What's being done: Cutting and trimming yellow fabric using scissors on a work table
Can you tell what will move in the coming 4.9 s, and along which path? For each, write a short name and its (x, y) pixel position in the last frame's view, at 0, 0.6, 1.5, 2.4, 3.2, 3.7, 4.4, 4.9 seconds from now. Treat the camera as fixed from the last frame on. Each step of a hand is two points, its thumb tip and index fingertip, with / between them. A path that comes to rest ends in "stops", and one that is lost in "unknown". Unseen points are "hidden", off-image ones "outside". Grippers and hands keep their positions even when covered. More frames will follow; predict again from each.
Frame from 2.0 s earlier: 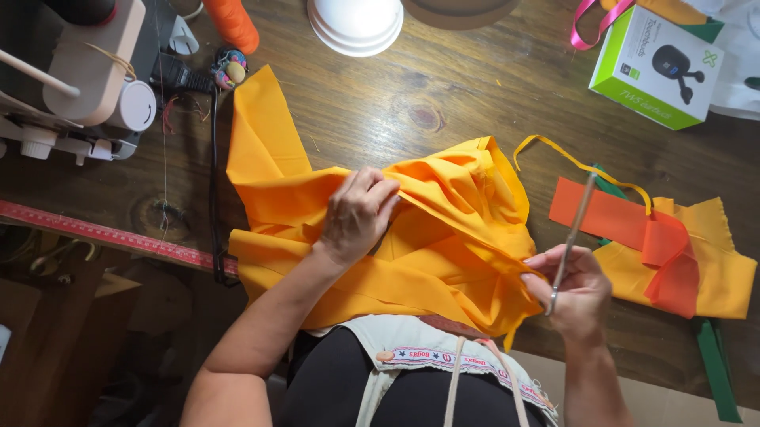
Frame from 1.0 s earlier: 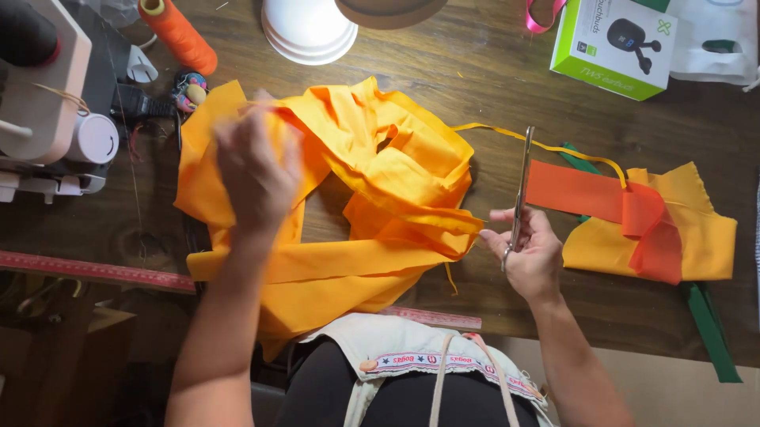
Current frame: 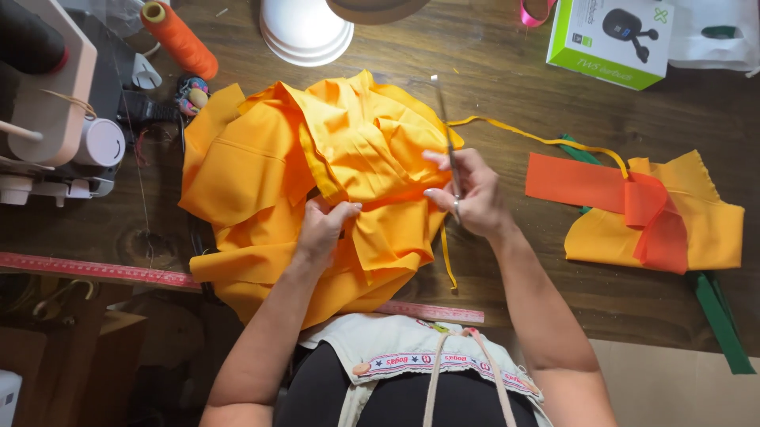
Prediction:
large yellow fabric garment: (327, 196) (329, 174) (359, 184) (359, 207) (392, 225) (387, 220) (371, 208) (370, 202)
metal scissors: (451, 160) (464, 149) (498, 169) (543, 94) (625, 234) (610, 233) (570, 237) (565, 200)
left hand: (361, 208)/(356, 198) (390, 160)/(395, 149) (473, 269)/(426, 259) (465, 232)/(443, 253) (443, 151)/(451, 149) (426, 143)/(429, 139) (491, 198)/(486, 203) (497, 204)/(484, 202)
right hand: (426, 193)/(442, 167) (425, 182)/(450, 166) (452, 188)/(470, 183) (473, 139)/(515, 128) (559, 230)/(594, 230) (549, 226)/(578, 230) (515, 224)/(541, 234) (511, 210)/(550, 205)

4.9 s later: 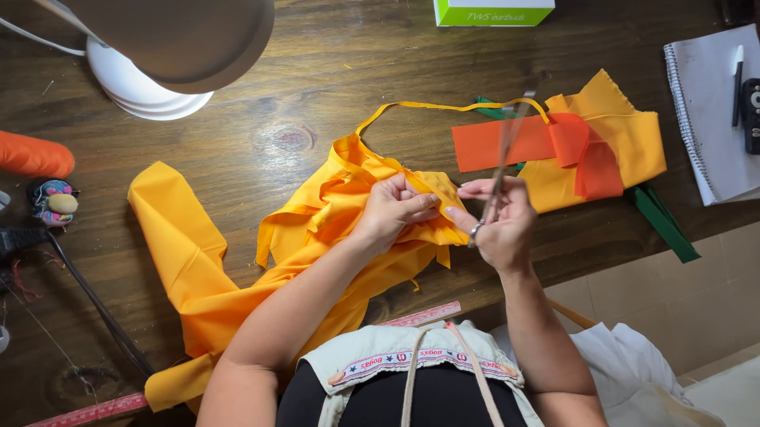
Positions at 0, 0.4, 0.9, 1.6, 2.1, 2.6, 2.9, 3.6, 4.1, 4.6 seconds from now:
large yellow fabric garment: (309, 243) (306, 248) (333, 272) (331, 267) (302, 269) stops
metal scissors: (498, 180) (486, 180) (503, 176) (500, 177) (424, 155) (431, 195) (430, 197) (431, 198) (430, 195) (419, 194)
left hand: (436, 197)/(424, 198) (430, 182)/(421, 190) (438, 204)/(440, 190) (412, 205)/(411, 201) (373, 192)/(372, 186) (370, 188)/(372, 180) (368, 184)/(371, 186) (366, 185)/(371, 184) (368, 186)/(372, 183) (373, 191)/(375, 183)
right hand: (450, 205)/(485, 189) (452, 204)/(472, 192) (460, 213)/(485, 195) (451, 215)/(482, 191) (409, 203)/(416, 164) (454, 243)/(434, 194) (456, 253)/(435, 201) (452, 249)/(442, 203) (454, 247)/(441, 197) (438, 238)/(424, 196)

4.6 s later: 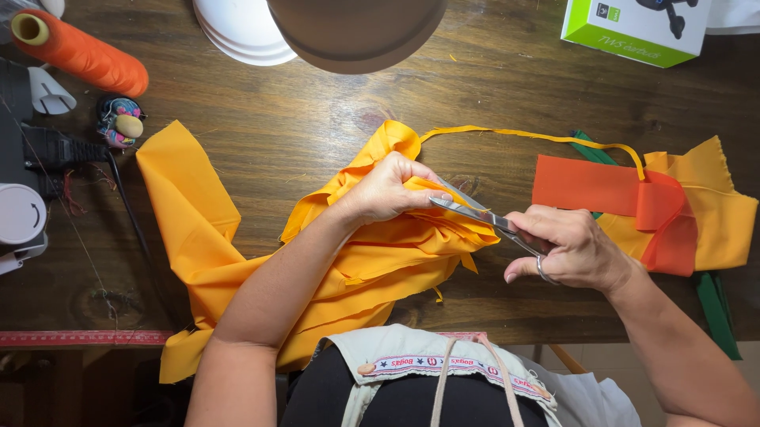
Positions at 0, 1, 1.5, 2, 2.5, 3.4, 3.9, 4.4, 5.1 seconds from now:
metal scissors: (498, 221) (498, 216) (569, 177) (497, 214) (497, 218) (509, 227) (494, 220) (551, 194) (583, 201)
left hand: (448, 202)/(452, 194) (454, 212)/(459, 202) (458, 205)/(459, 203) (459, 211)/(465, 203) (457, 213)/(460, 209) (454, 211)/(456, 203) (460, 220)/(463, 208) (464, 212)/(462, 207) (419, 220)/(422, 189)
right hand: (503, 272)/(503, 224) (504, 272)/(502, 218) (556, 232)/(563, 181) (501, 273)/(503, 216) (503, 269)/(508, 220) (514, 270)/(525, 231) (520, 243)/(506, 215) (533, 244)/(537, 204) (512, 254)/(548, 226)

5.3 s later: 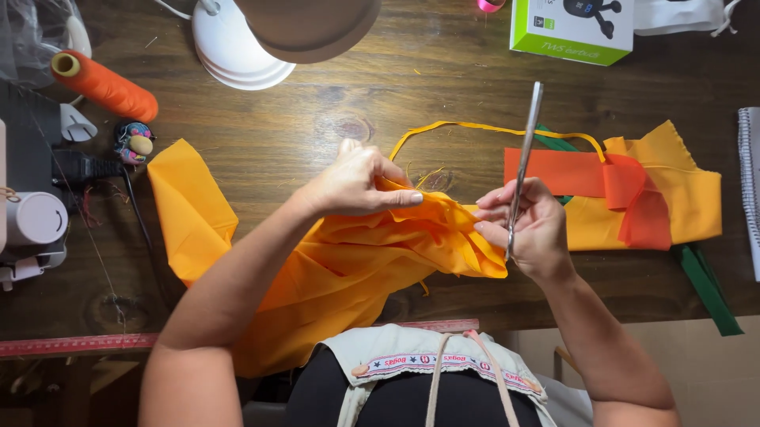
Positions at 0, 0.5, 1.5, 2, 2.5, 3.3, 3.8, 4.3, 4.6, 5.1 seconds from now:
large yellow fabric garment: (344, 255) (337, 268) (339, 268) (335, 261) (342, 255) (343, 253) (349, 271) (345, 255) stops
metal scissors: (520, 178) (457, 159) (448, 154) (452, 147) (536, 153) (472, 161) (474, 162) (500, 150) (467, 150) (522, 155)
left hand: (422, 204)/(413, 200) (395, 193)/(391, 202) (370, 187)/(397, 202) (363, 174)/(377, 170) (380, 179)/(376, 150) (365, 132)/(353, 109) (423, 215)/(415, 199) (429, 216)/(430, 201) (424, 209)/(422, 196) (432, 198)/(433, 193)
right hand: (474, 226)/(501, 199) (435, 212)/(449, 178) (415, 207)/(434, 176) (417, 199)/(439, 167) (465, 202)/(508, 175) (435, 199)/(457, 182) (436, 201)/(457, 179) (456, 196)/(484, 167) (424, 197)/(451, 177) (465, 199)/(504, 175)

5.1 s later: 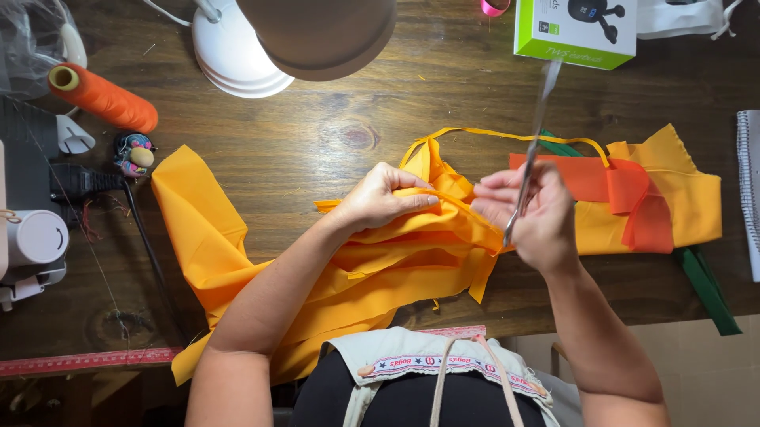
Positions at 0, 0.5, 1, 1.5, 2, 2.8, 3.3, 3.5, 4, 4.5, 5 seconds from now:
metal scissors: (530, 160) (493, 157) (459, 150) (491, 125) (520, 219) (480, 208) (570, 177) (516, 201) (558, 173) (554, 157) (597, 139)
left hand: (438, 203)/(439, 198) (437, 207)/(440, 202) (434, 224)/(423, 189) (438, 211)/(439, 202) (444, 180)/(435, 182) (435, 171)/(427, 176) (288, 113)/(297, 77) (444, 192)/(449, 159) (472, 234)/(463, 213) (451, 216)/(450, 212) (419, 189)/(427, 140)
right hand: (473, 205)/(512, 180) (464, 209)/(483, 182) (426, 208)/(449, 176) (457, 186)/(479, 150) (546, 284)/(536, 221) (495, 259)/(501, 219) (532, 229)/(549, 202) (491, 249)/(511, 221) (508, 218)/(535, 200) (512, 215)/(533, 189) (532, 177)/(570, 159)

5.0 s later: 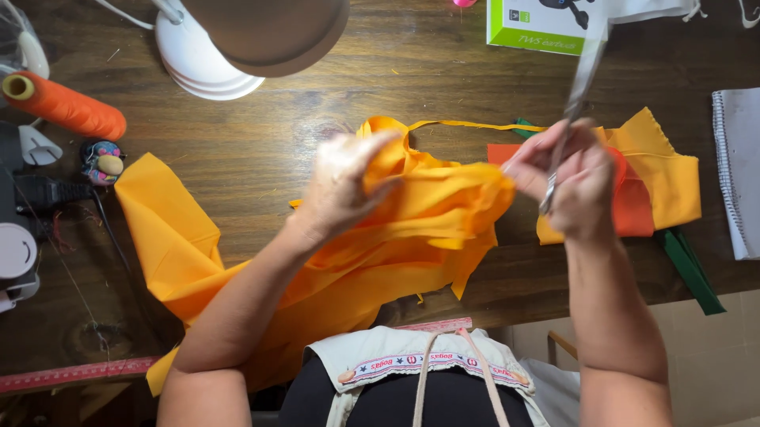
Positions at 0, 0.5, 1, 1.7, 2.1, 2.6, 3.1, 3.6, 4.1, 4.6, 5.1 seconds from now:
large yellow fabric garment: (342, 251) (341, 256) (321, 237) (326, 228) (319, 220) (318, 219) (319, 222) (318, 225) (322, 272) (368, 271) (357, 257)
metal scissors: (568, 125) (538, 130) (525, 167) (546, 238) (523, 258) (523, 274) (546, 275) (565, 237) (318, 162) (579, 191) (520, 241)
left hand: (395, 182)/(399, 132) (343, 260)/(329, 237) (271, 182)/(265, 191) (478, 197)/(455, 225) (435, 170)/(442, 183) (453, 221)/(437, 186) (477, 215)/(460, 204) (453, 240)/(448, 240) (442, 330)/(451, 327) (285, 247)/(246, 253) (346, 214)/(332, 182)
right hand: (506, 165)/(542, 145) (480, 170)/(513, 155) (479, 199)/(503, 187) (479, 244)/(520, 242) (447, 285)/(493, 266) (451, 276)/(492, 274) (485, 268)/(516, 274) (505, 247)/(543, 238) (350, 205)/(340, 171) (545, 214)/(539, 209) (478, 273)/(508, 245)

